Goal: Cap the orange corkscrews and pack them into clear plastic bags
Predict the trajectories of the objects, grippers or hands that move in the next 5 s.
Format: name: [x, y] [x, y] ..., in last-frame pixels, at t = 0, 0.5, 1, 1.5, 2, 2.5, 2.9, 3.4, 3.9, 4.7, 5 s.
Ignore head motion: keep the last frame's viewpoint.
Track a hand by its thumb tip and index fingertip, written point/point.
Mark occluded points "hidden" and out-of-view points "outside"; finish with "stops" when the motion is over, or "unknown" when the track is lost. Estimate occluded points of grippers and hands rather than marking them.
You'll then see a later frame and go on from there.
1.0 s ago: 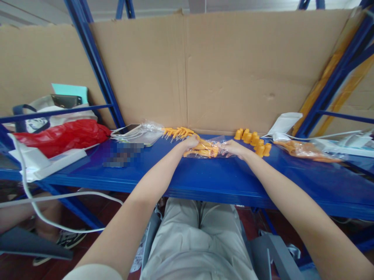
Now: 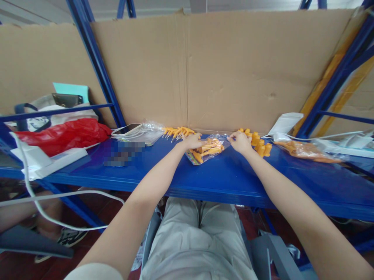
clear plastic bag of orange corkscrews: [207, 149] [208, 153] [214, 156] [215, 156] [214, 157] [213, 158] [213, 157] [213, 154] stops
left hand: [207, 143]/[203, 137] [203, 139]/[199, 141] [201, 141]/[200, 147] [203, 140]/[202, 141] [200, 143]/[200, 139] [201, 142]/[200, 139] [201, 145]/[199, 141] [201, 142]/[197, 140] [197, 145]/[198, 143] stops
right hand: [228, 137]/[228, 141] [227, 136]/[230, 144] [222, 139]/[224, 146] [224, 144]/[224, 145] [227, 144]/[226, 144] [223, 145]/[224, 145] [223, 144]/[224, 144] [224, 143]/[222, 141] [228, 145]/[226, 144] [231, 144]/[226, 146] [230, 143]/[226, 145]

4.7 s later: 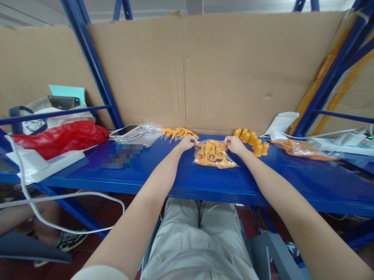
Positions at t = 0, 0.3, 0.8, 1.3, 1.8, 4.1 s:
left hand: [195, 145]/[197, 145] [194, 145]/[197, 146] [195, 145]/[197, 146] [203, 144]/[206, 141] [207, 146]/[217, 146] [211, 140]/[213, 137]
right hand: [229, 144]/[224, 146] [228, 143]/[224, 145] [228, 143]/[224, 144] [220, 141]/[220, 138] [222, 145]/[208, 144] [214, 138]/[212, 141]

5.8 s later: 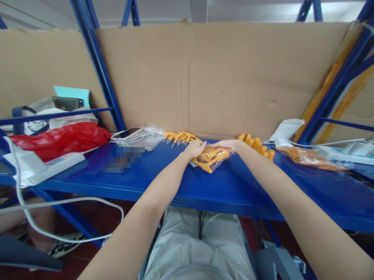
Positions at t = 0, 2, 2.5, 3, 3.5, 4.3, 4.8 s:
clear plastic bag of orange corkscrews: [212, 157] hidden hidden [315, 153] stops
left hand: [206, 141]/[205, 149] [200, 135]/[203, 134] [201, 136]/[203, 134] [201, 137]/[204, 135] [201, 143]/[204, 145] [191, 140]/[192, 138] [187, 146]/[186, 139]

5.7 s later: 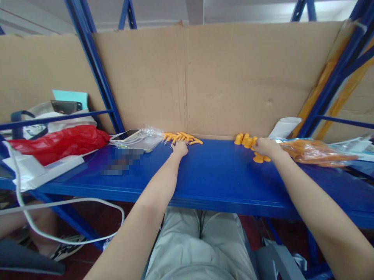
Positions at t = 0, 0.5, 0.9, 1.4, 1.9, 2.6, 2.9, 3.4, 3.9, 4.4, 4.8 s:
orange T-handle corkscrew: [196, 142] [196, 143] [197, 146] [194, 132] [198, 135] [205, 141] [212, 143] [213, 145] [209, 147] [206, 148] [207, 149]
orange corkscrew cap: [258, 158] [243, 155] [239, 153] [235, 151] [235, 151] [218, 145] [217, 145] [222, 143] [220, 144] [216, 150] [223, 148]
left hand: [186, 147]/[190, 144] [186, 146]/[188, 141] [186, 146]/[187, 142] [187, 137]/[186, 139] unknown
right hand: [254, 146]/[255, 146] [237, 146]/[237, 148] unknown

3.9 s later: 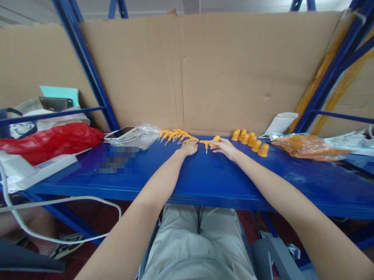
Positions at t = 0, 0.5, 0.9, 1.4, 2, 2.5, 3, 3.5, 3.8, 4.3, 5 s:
right hand: [209, 141]/[210, 142] [210, 150]/[211, 150] [221, 146]/[216, 143] [221, 147]/[215, 140] [227, 142]/[224, 141] [219, 145]/[215, 140] [215, 144]/[212, 136] [214, 139]/[216, 144] [215, 139]/[216, 141] [215, 138]/[216, 142] [216, 142]/[216, 139]

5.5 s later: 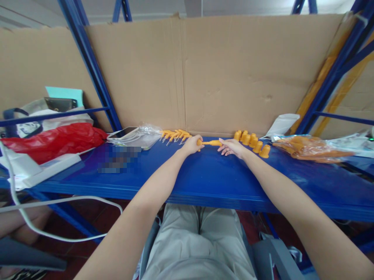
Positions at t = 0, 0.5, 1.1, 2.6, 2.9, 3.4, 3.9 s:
orange T-handle corkscrew: [205, 143] [204, 143] [208, 137] [219, 136] stops
orange corkscrew cap: [216, 143] [216, 143] [220, 138] [224, 142] [224, 142] [224, 142] hidden
orange corkscrew cap: [258, 146] [258, 146] [258, 146] hidden [248, 145] [232, 144] [223, 143]
left hand: [202, 147]/[202, 142] [202, 147]/[202, 142] [202, 144]/[203, 134] [191, 146]/[194, 146] [190, 146]/[193, 144] [195, 142]/[196, 139] [198, 143]/[199, 140]
right hand: [217, 139]/[218, 145] [217, 141]/[216, 142] [220, 141]/[221, 136] unknown

